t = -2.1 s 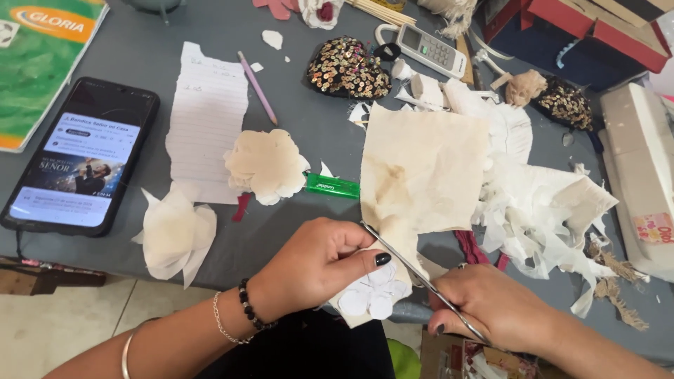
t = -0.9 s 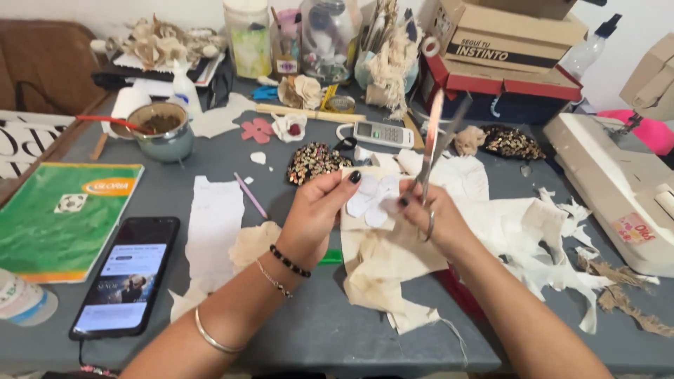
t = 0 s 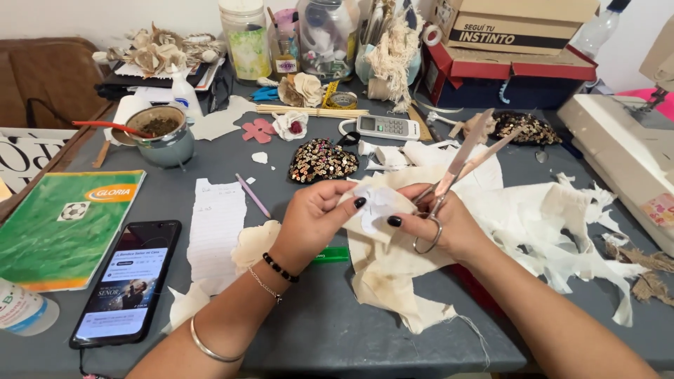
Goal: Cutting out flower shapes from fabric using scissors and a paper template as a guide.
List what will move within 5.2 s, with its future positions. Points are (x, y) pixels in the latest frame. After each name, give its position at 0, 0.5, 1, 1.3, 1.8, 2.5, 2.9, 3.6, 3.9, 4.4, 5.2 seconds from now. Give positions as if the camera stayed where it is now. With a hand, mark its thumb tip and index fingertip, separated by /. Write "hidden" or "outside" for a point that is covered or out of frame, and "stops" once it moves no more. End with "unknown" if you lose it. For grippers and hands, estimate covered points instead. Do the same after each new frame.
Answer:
metal scissors: (445, 184) (454, 170) (456, 163) (449, 172) (372, 221) (363, 209) (362, 209) (377, 209) (378, 209) (378, 212) (385, 217)
white paper flower template with cream fabric piece: (377, 210) (381, 210) (369, 187) (371, 189) (328, 153) (318, 160) (319, 159) (323, 156) (325, 155) (323, 157) (327, 161)
left hand: (357, 200)/(362, 186) (367, 209)/(366, 194) (358, 196)/(360, 187) (368, 204)/(364, 184) (333, 177)/(325, 155) (330, 179)/(323, 162) (331, 179)/(322, 163) (330, 178)/(324, 155) (329, 179)/(323, 157) (329, 183)/(322, 160) (324, 173)/(317, 147)
right hand: (391, 217)/(393, 203) (400, 199)/(404, 192) (408, 191)/(407, 188) (396, 196)/(402, 198) (361, 247)/(376, 250) (356, 238)/(371, 249) (358, 237)/(371, 251) (379, 241)/(388, 249) (382, 241)/(389, 251) (379, 243)/(386, 253) (389, 247)/(404, 253)

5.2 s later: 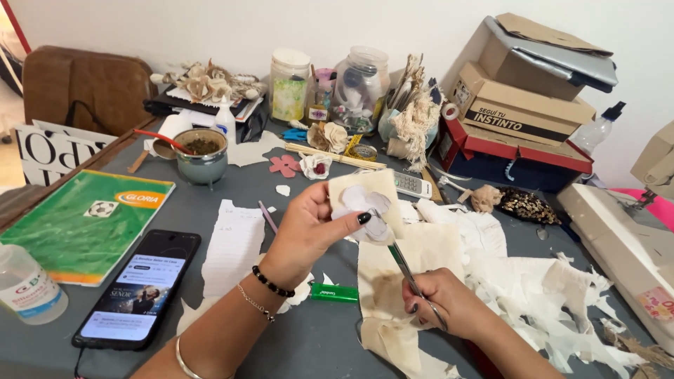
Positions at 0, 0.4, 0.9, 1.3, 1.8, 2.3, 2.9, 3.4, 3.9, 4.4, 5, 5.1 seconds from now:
white paper flower template with cream fabric piece: (365, 207) (371, 212) (368, 221) (377, 236) (376, 242) (376, 242) (370, 240) (364, 222) (367, 231) (365, 214) (360, 200) (359, 203)
left hand: (362, 218)/(356, 193) (367, 223)/(369, 207) (370, 217)/(368, 208) (377, 228)/(356, 239) (378, 235)/(382, 230) (374, 233)/(380, 225) (372, 235)/(366, 239) (368, 225)/(370, 214) (374, 234)/(378, 223) (365, 220)/(363, 217) (356, 210)/(347, 180) (363, 219)/(351, 181)
right hand: (409, 299)/(418, 309) (414, 301)/(419, 308) (409, 302)/(417, 312) (402, 294)/(410, 311) (395, 292)/(400, 311) (398, 295)/(399, 309) (402, 296)/(404, 310) (403, 292)/(409, 306) (408, 289)/(413, 305) (407, 288)/(414, 304) (402, 294)/(407, 310) (400, 295)/(405, 311)

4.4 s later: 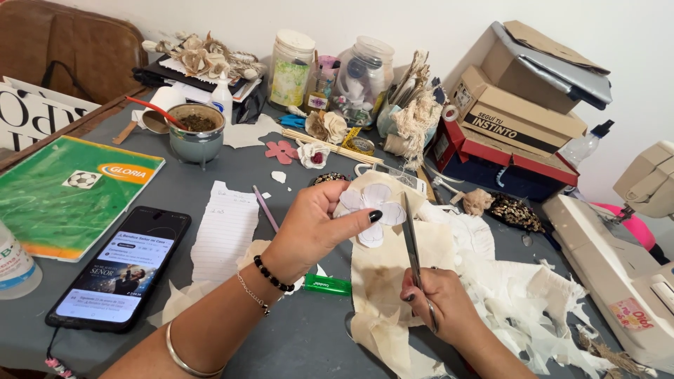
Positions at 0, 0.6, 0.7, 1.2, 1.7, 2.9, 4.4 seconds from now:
metal scissors: (414, 259) (406, 259) (406, 258) (404, 262) (403, 265) (405, 266) (400, 263)
white paper flower template with cream fabric piece: (374, 207) (370, 192) (369, 195) (366, 215) (369, 220) (371, 220) (372, 211)
left hand: (374, 214)/(371, 210) (366, 202)/(357, 172) (374, 213)/(360, 172) (377, 227)/(373, 182) (378, 233)/(378, 195) (383, 236)/(381, 196) (375, 225)/(368, 182)

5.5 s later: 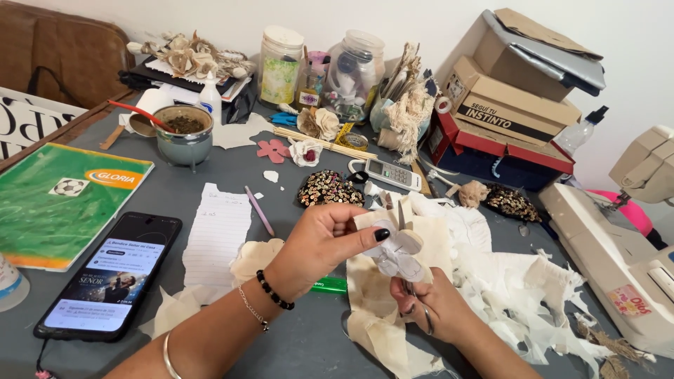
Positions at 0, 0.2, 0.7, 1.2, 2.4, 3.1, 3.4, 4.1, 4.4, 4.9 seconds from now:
metal scissors: (408, 274) (405, 275) (403, 270) (402, 264) (402, 263) (404, 262) (414, 248) (396, 266) (403, 261) (402, 261)
white paper flower template with cream fabric piece: (394, 246) (390, 249) (385, 250) (370, 242) (360, 244) (348, 225) (369, 206) (349, 204) (363, 221) (354, 210)
left hand: (381, 234)/(388, 228) (381, 235)/(387, 231) (378, 234)/(385, 232) (373, 229)/(371, 234) (372, 232)/(372, 236) (364, 223)/(359, 190) (372, 235)/(374, 221) (365, 217)/(365, 201) (379, 235)/(381, 214) (369, 226)/(372, 205)
right hand: (399, 291)/(407, 305) (397, 294)/(400, 305) (398, 292)/(400, 305) (400, 295)/(400, 305) (398, 291)/(405, 301) (400, 290)/(407, 302) (409, 275)/(413, 293) (388, 291)/(392, 304) (396, 292)/(399, 300) (391, 288)/(402, 294)

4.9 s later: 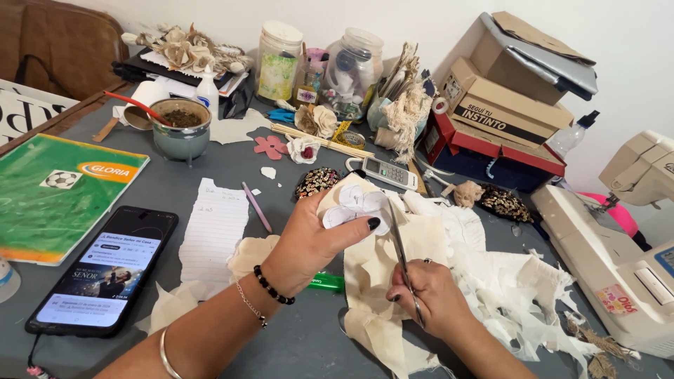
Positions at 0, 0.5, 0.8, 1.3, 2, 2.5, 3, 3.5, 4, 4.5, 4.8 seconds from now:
white paper flower template with cream fabric piece: (356, 207) (359, 192) (363, 188) (371, 210) (370, 208) (368, 208) (373, 220) (380, 238) (379, 247) stops
left hand: (371, 223)/(374, 202) (366, 214)/(374, 188) (365, 206)/(367, 186) (374, 226)/(371, 197) (369, 225)/(364, 195) (368, 224)/(363, 195) (380, 227)/(373, 204) (389, 235)/(383, 228) (386, 231)/(380, 228) (381, 232)/(378, 226) (380, 230)/(379, 229)
right hand: (390, 285)/(401, 291) (388, 289)/(395, 294) (387, 290)/(395, 294) (392, 292)/(401, 301) (393, 290)/(399, 302) (389, 291)/(398, 301) (402, 295)/(404, 299) (411, 302)/(406, 302) (387, 295)/(398, 306) (382, 289)/(386, 312) (392, 294)/(391, 309)

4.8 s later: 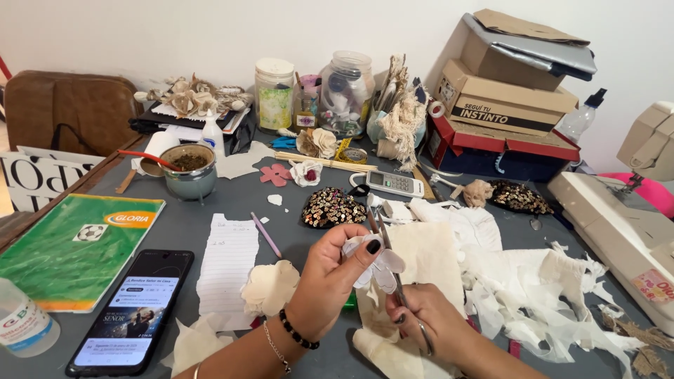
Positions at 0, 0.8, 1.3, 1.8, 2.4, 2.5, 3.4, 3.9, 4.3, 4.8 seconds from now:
metal scissors: (395, 274) (398, 276) (403, 276) (419, 262) (422, 252) (429, 246) (394, 271) stops
white paper flower template with cream fabric piece: (374, 262) (372, 263) (362, 261) (384, 285) (389, 267) (387, 258) (365, 231) (365, 231) (365, 232) (362, 227)
left hand: (374, 245)/(375, 244) (377, 245)/(376, 245) (371, 244)/(374, 243) (395, 296)/(387, 261) (391, 268)/(379, 222) (397, 273)/(388, 242) (373, 242)/(375, 239) (373, 244)/(374, 246) (375, 244)/(376, 245) (366, 239)/(363, 249)
right hand: (395, 307)/(400, 322) (400, 307)/(402, 319) (403, 308)/(409, 311) (404, 295)/(395, 280) (398, 286)/(407, 291) (398, 279)/(411, 288) (387, 299)/(393, 312) (390, 299)/(397, 314) (391, 304)/(400, 314) (390, 305)/(397, 312)

